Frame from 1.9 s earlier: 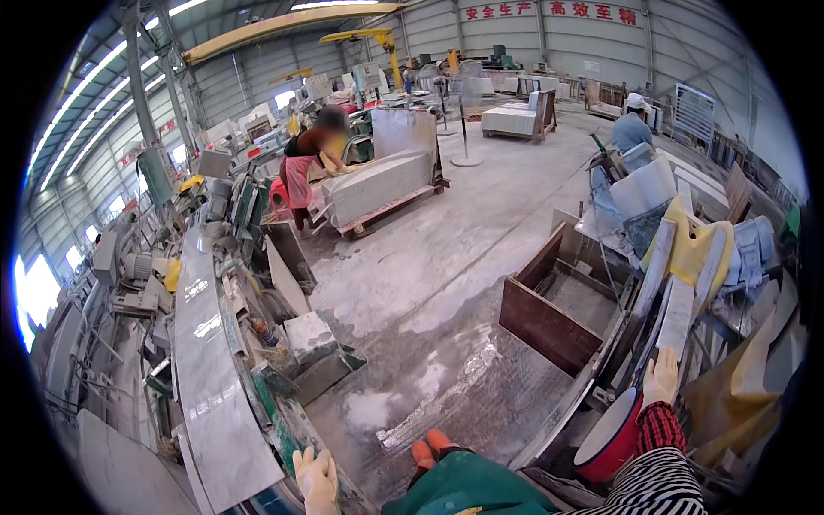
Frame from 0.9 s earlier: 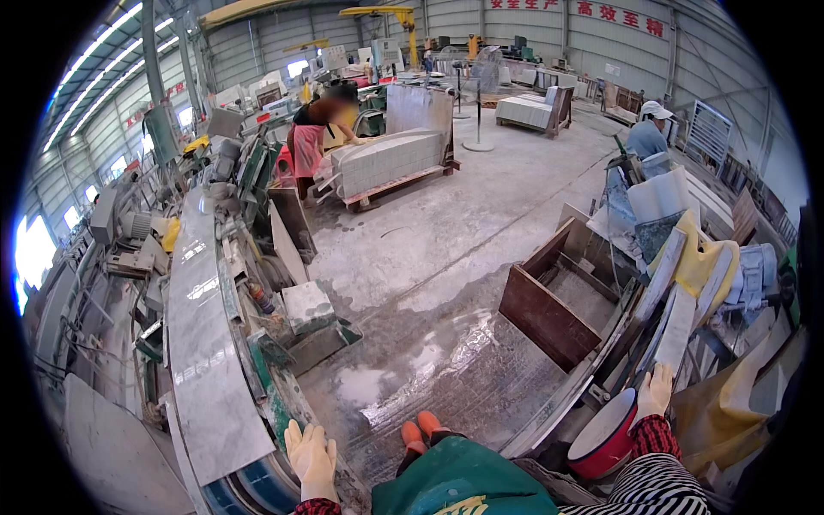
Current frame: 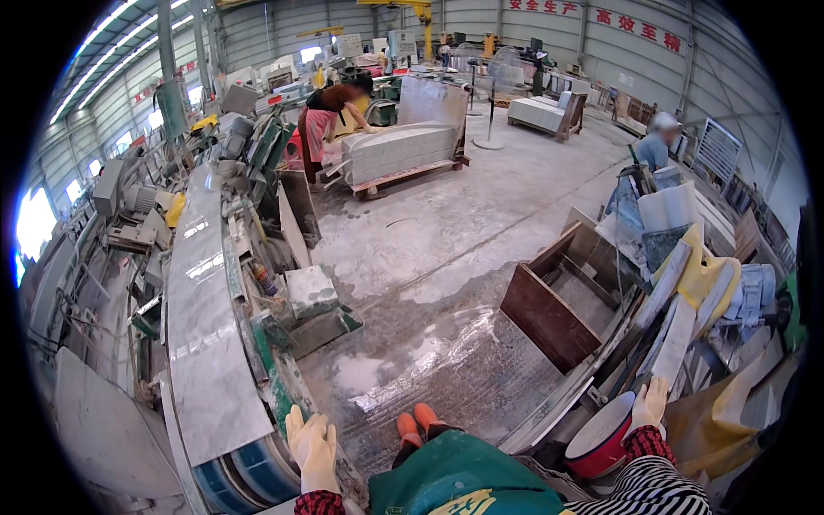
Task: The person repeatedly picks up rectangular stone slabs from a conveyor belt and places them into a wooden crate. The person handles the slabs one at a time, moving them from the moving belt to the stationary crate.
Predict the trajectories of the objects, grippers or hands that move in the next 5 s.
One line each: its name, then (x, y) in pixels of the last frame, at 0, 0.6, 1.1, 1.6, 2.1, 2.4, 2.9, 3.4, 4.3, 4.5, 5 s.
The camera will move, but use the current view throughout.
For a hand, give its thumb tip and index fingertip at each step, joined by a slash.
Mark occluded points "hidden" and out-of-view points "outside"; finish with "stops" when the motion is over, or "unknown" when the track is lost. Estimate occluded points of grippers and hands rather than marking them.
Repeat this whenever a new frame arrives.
small rectangular grey marble slab: (672, 351) (672, 351) (672, 351) (668, 360) (660, 374) (659, 360) (361, 371) (245, 474) (237, 447) stops
left hand: (324, 428)/(322, 419) (324, 424)/(320, 412) (320, 424)/(317, 413) (324, 425)/(292, 413) (322, 423)/(307, 414) (324, 429)/(321, 417) (356, 407)/(357, 389) (242, 487)/(239, 478) (229, 455)/(233, 451) stops
right hand: (646, 388)/(657, 378) (645, 394)/(656, 383) (655, 373)/(670, 366) (647, 381)/(662, 375) (633, 401)/(664, 383) (641, 373)/(655, 352) (433, 416)/(396, 380) (417, 411)/(394, 386) (547, 377)/(545, 361) (541, 379)/(538, 364) (549, 388)/(546, 375)

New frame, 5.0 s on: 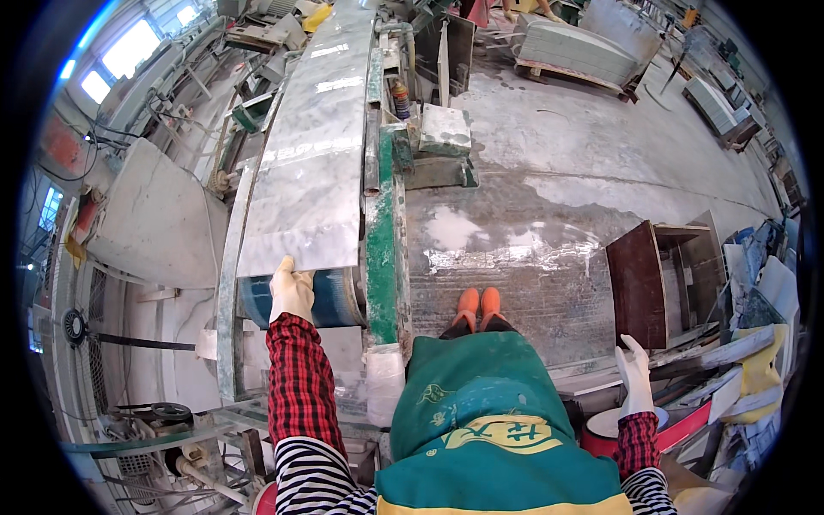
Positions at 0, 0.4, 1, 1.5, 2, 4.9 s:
small rectangular grey marble slab: (299, 250) (300, 247) (293, 223) stops
left hand: (288, 257)/(294, 255) (284, 254)/(294, 255) (270, 267)/(280, 259) (429, 280)/(430, 264) (434, 280)/(430, 279) (439, 282)/(431, 289)
right hand: (618, 351)/(623, 337) (612, 353)/(617, 339) (668, 360)/(675, 353) (691, 402)/(702, 399) (689, 410)/(702, 403) unknown

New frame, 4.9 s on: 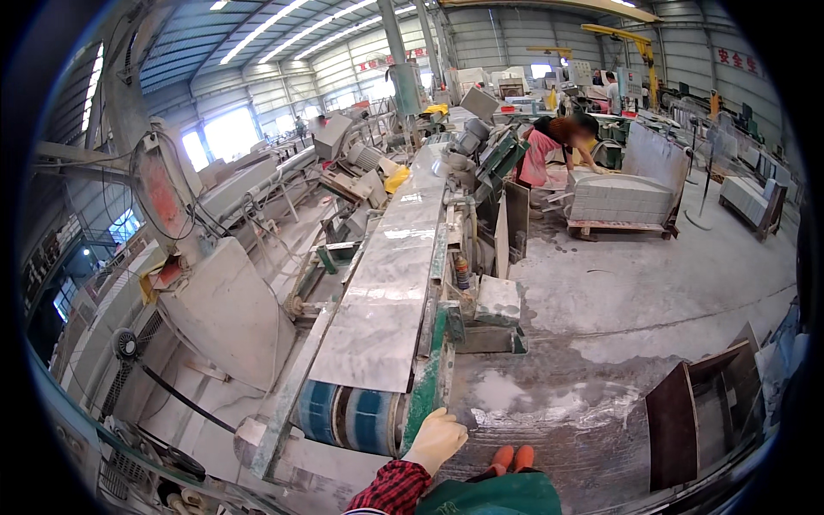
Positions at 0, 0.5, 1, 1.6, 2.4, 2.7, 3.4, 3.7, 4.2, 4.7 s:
small rectangular grey marble slab: hidden hidden hidden (742, 459) (360, 408) (355, 397) (355, 391) stops
left hand: (465, 434)/(458, 439) (466, 434)/(459, 440) (467, 433)/(461, 436) (489, 416)/(505, 412) (348, 413)/(348, 404) (347, 402)/(347, 396) (344, 395)/(348, 392) (344, 394)/(352, 393) (339, 392)/(344, 391) (341, 387)/(350, 396)

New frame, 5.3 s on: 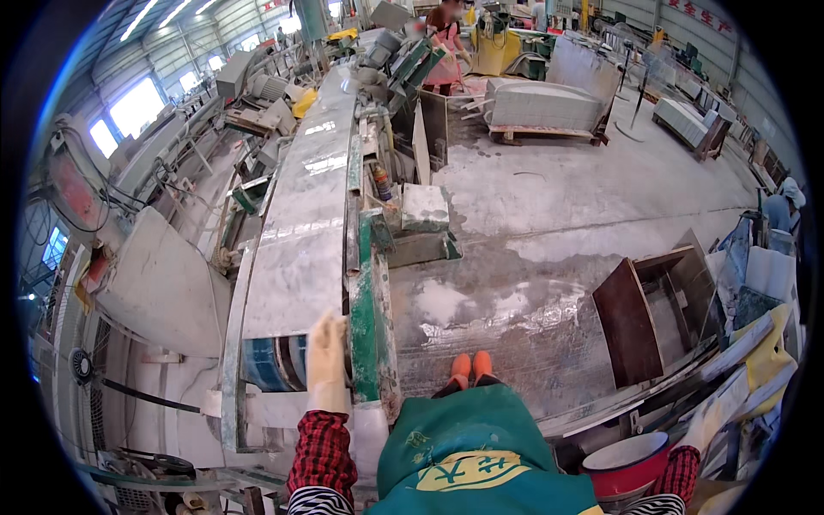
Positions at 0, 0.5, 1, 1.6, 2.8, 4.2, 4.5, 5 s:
left hand: (334, 324)/(333, 313) (386, 339)/(388, 322) stops
right hand: (708, 405)/(717, 398) (692, 432)/(702, 428) (692, 432)/(700, 428) (683, 437)/(692, 433) (678, 441)/(686, 440) (666, 450)/(677, 447) (662, 453)/(675, 449) (676, 429)/(695, 433)

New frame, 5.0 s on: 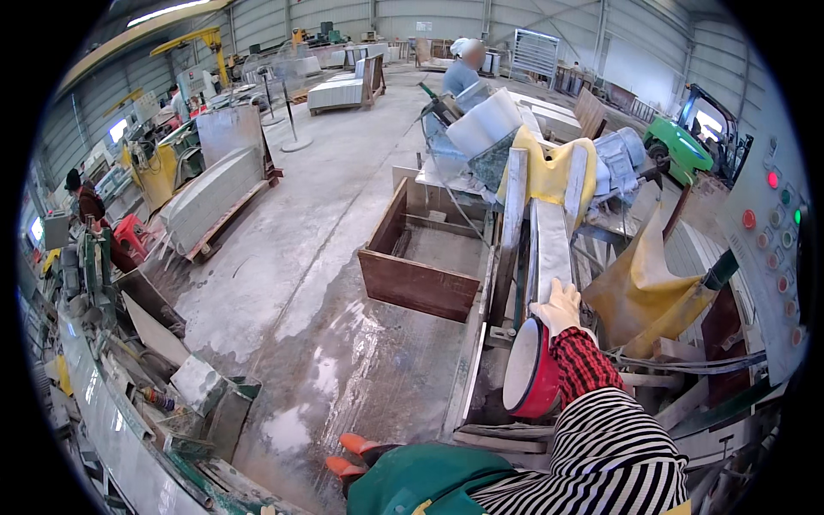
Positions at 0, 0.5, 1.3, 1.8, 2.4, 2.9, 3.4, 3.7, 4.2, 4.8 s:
small rectangular grey marble slab: (555, 269) (537, 301) outside outside outside outside outside hidden hidden hidden
left hand: outside/(270, 508) outside/(267, 510) outside outside outside outside outside (258, 514)/(239, 497) outside/(234, 504) (254, 513)/(237, 505)
right hand: (537, 307)/(555, 287) (532, 329)/(558, 302) outside (304, 453)/(274, 442) (422, 366)/(413, 354) (418, 379)/(408, 368) (501, 290)/(502, 275) (543, 293)/(552, 275) (542, 302)/(550, 282) (541, 309)/(548, 291)

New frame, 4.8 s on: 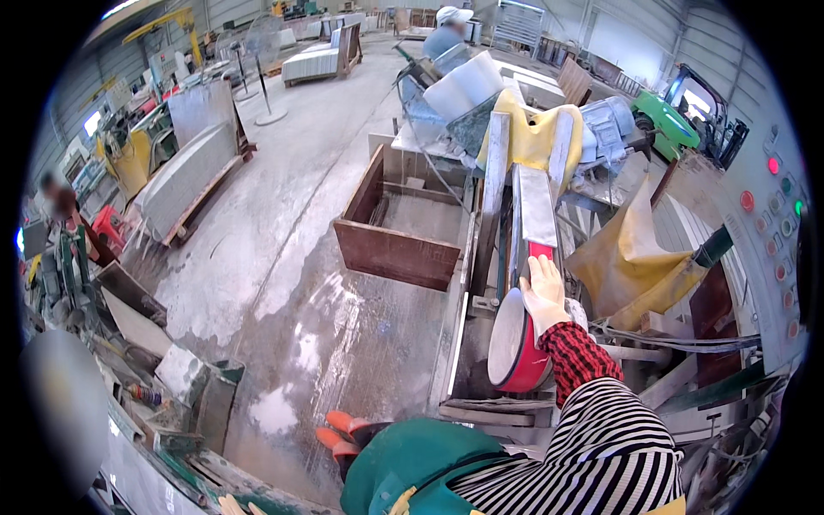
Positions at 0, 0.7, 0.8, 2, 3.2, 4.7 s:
small rectangular grey marble slab: (537, 210) (537, 210) (537, 210) (537, 210) (537, 210) (539, 268)
right hand: (524, 278)/(530, 259) (524, 290)/(533, 267) (524, 290)/(533, 267) (522, 303)/(533, 282) (519, 324)/(534, 297) (525, 299)/(533, 271)

